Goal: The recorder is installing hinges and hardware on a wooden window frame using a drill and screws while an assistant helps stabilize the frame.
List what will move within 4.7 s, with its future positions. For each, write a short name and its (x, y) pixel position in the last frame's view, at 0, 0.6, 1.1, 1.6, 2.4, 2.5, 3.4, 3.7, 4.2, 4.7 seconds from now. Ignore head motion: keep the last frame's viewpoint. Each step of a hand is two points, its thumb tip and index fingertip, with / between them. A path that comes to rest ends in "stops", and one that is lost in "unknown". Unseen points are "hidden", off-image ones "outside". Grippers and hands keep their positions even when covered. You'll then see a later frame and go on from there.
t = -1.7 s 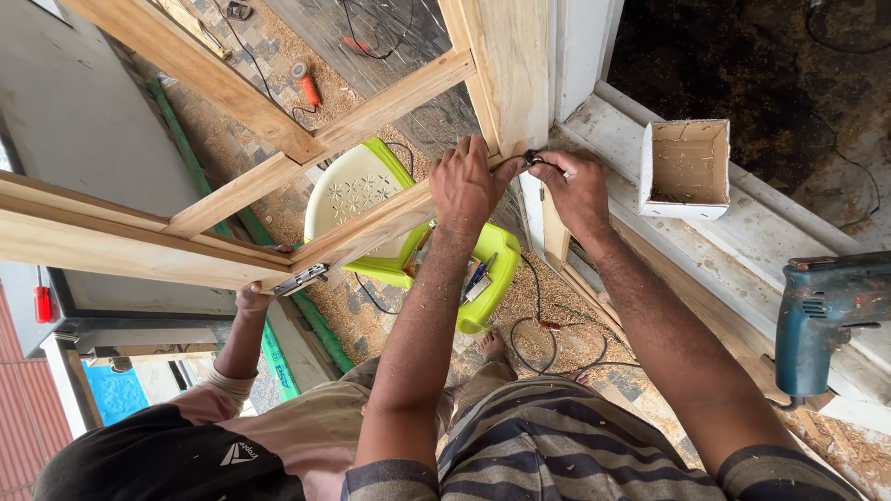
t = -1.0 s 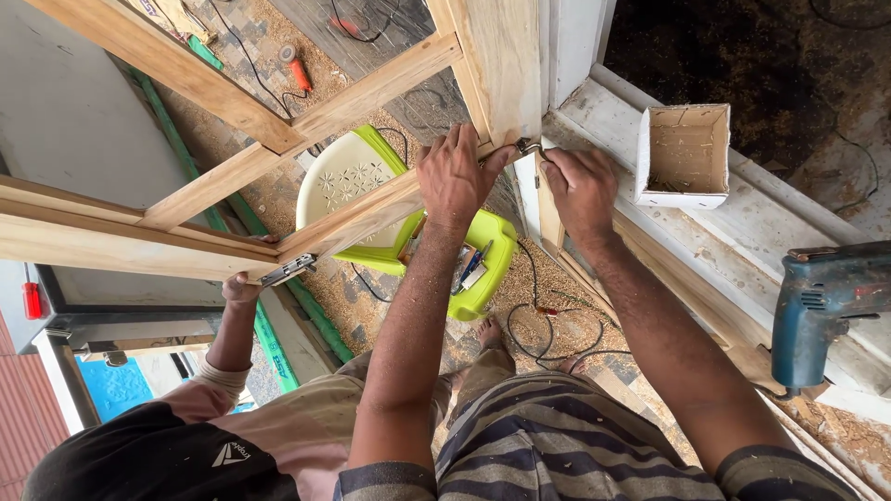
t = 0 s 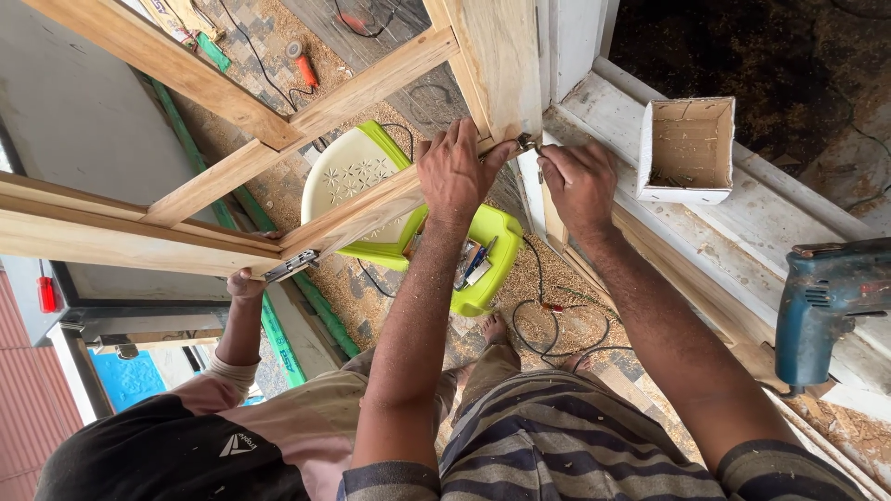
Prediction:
metal window stay hook: (537, 152) (532, 154) (534, 156) (542, 167) (539, 144) (540, 143) (544, 142) (538, 150) (539, 147) (539, 184)
right hand: (539, 164)/(545, 150) (519, 162)/(528, 149) (521, 163)/(527, 151) (542, 174)/(546, 157) (551, 159)/(555, 140) (546, 162)/(553, 143) (546, 158)/(553, 143) (539, 166)/(543, 149) (540, 164)/(545, 147) (551, 195)/(556, 182)

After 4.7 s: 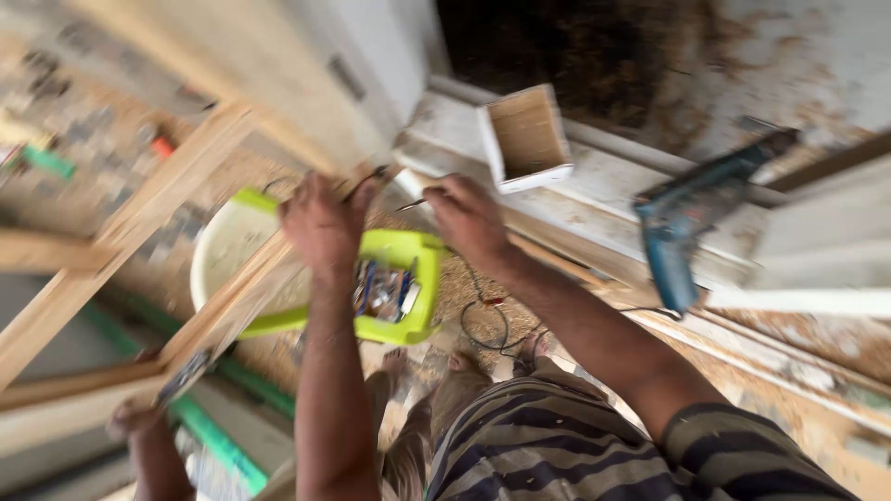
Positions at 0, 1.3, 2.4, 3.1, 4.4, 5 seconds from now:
large wooden window sash: (118, 250) (188, 212) (198, 205) (189, 205) (183, 206) (179, 209)
metal window stay hook: (412, 203) (504, 180) stops
left hand: (375, 185)/(330, 187) (374, 182)/(340, 181) (377, 177)/(341, 177) (375, 173)/(340, 176) (376, 170)/(338, 170) (374, 168)/(334, 166)
right hand: (430, 209)/(429, 196) (518, 149)/(518, 144) (534, 142)/(529, 125) (557, 104)/(546, 72) (858, 110)/(885, 109) (821, 86)/(874, 65)

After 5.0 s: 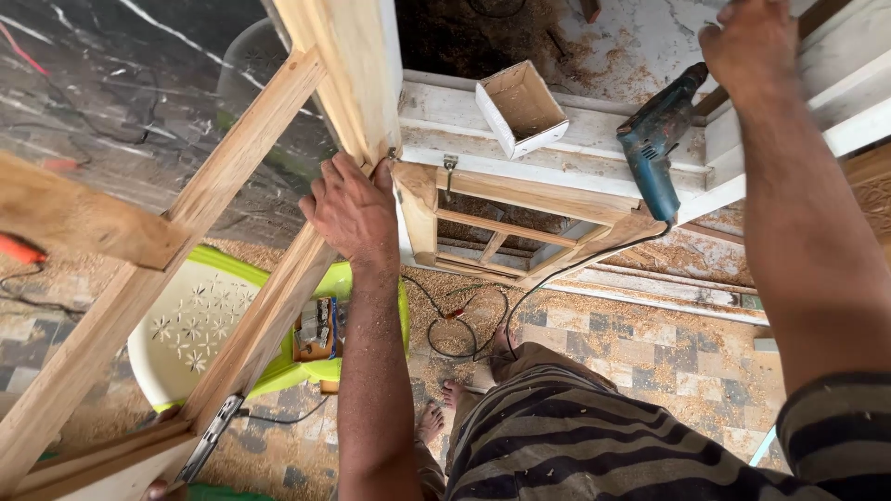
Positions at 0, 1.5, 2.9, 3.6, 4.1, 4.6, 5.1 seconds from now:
large wooden window sash: (170, 253) (253, 259) (246, 273) (256, 275) (258, 286) (264, 280) (243, 285)
teal corded drill: (657, 131) (786, 113) (559, 213) (556, 214) (549, 207) (581, 219) (652, 258)
metal window stay hook: (450, 178) (450, 178) (450, 178) (450, 178) (450, 178) (450, 178) (450, 211)
small metal eye plate: (393, 154) (447, 161) (441, 162) (443, 165) stops
left hand: (391, 162)/(348, 169) (446, 171)/(411, 181) (443, 169)/(403, 181) (445, 170)/(405, 181) (447, 170)/(408, 181) (460, 181)/(414, 180) (493, 209)/(489, 210)
right hand: (709, 35)/(736, 15) (693, 187)/(779, 120) (560, 259)/(548, 199) (554, 260)/(548, 200) (553, 259)/(550, 195) (586, 258)/(574, 197) (656, 294)/(633, 249)

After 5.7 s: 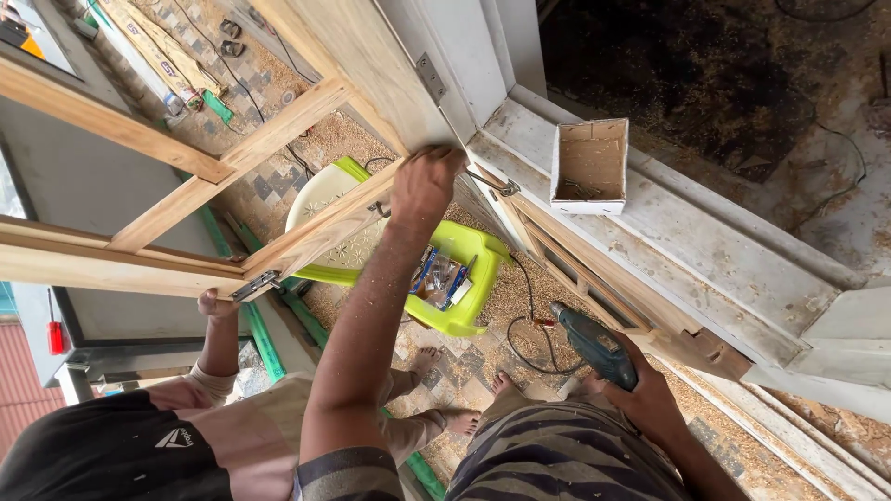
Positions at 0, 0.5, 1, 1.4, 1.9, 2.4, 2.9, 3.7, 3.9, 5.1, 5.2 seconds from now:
large wooden window sash: (223, 175) (223, 175) (223, 175) (223, 175) (223, 175) (223, 175) (223, 175) (223, 175) (217, 193) (187, 180) (187, 180)
teal corded drill: (599, 347) (602, 348) (602, 356) (618, 362) (605, 324) (550, 309) (485, 278) (475, 259) (475, 262) (495, 293) (506, 307)
left hand: (452, 157)/(457, 158) (459, 165)/(466, 154) (500, 142)/(499, 136) (506, 126)/(502, 118) (478, 252)/(484, 251) (459, 246)/(467, 247) (433, 206)/(444, 207) (428, 205)/(441, 199) (360, 187)/(347, 169) (424, 209)/(427, 201) (450, 198)/(455, 195)
right hand: (604, 385)/(616, 333) (611, 390)/(619, 333) (609, 392)/(620, 339) (629, 403)/(635, 349) (618, 375)/(597, 352) (562, 358)/(547, 326) (487, 325)/(503, 267) (475, 302)/(494, 248) (477, 304)/(495, 248) (498, 336)/(516, 278) (507, 349)/(526, 297)

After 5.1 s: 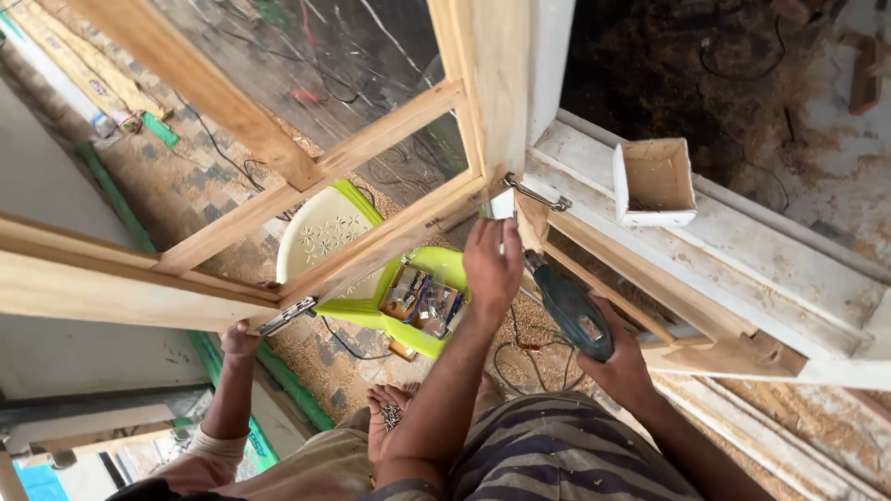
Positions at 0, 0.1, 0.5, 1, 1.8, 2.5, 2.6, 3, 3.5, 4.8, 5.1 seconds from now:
large wooden window sash: (306, 182) (306, 182) (306, 182) (306, 182) (311, 197) (293, 172) (301, 170) (307, 192) (307, 192) (307, 192) (332, 236)
teal corded drill: (572, 308) (578, 322) (594, 349) (601, 348) (602, 350) (602, 360) (600, 359) (605, 359) (604, 365) (604, 362) (611, 364)
metal window stay hook: (536, 195) (535, 193) (525, 181) (547, 183) (547, 183) (547, 183) (547, 183) (547, 183) (568, 186) (558, 210) (558, 210)
left hand: (507, 219)/(504, 211) (529, 208)/(526, 206) (532, 183)/(530, 183) (472, 210)/(457, 194) (438, 217)/(405, 206) (434, 206)/(402, 190) (435, 204)/(401, 183) (520, 211)/(514, 200) (564, 187)/(561, 180) (545, 259)/(536, 241) (417, 348)/(385, 337)
right hand: (578, 353)/(596, 292) (584, 366)/(599, 311) (600, 391)/(613, 337) (608, 388)/(616, 334) (614, 388)/(615, 336) (611, 397)/(615, 345) (610, 397)/(617, 344) (619, 399)/(621, 347) (618, 404)/(620, 353) (608, 397)/(620, 350) (619, 395)/(627, 348)

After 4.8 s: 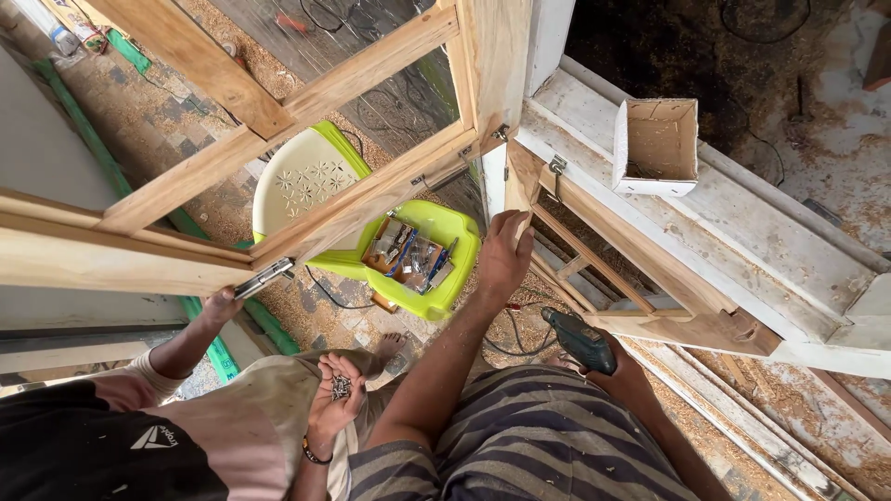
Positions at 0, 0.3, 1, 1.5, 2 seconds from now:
large wooden window sash: (271, 131) (298, 186) (377, 241) (426, 220) (569, 302)
teal corded drill: (581, 341) (587, 344) (580, 392) (615, 451) (624, 463)
left hand: (529, 232)/(522, 213) (380, 311)/(344, 297) outside (552, 233)/(579, 220) outside/(615, 445)
right hand: (581, 375)/(598, 330) (591, 374)/(604, 328) (583, 415)/(579, 370) (623, 491)/(622, 436) (631, 495)/(637, 446)

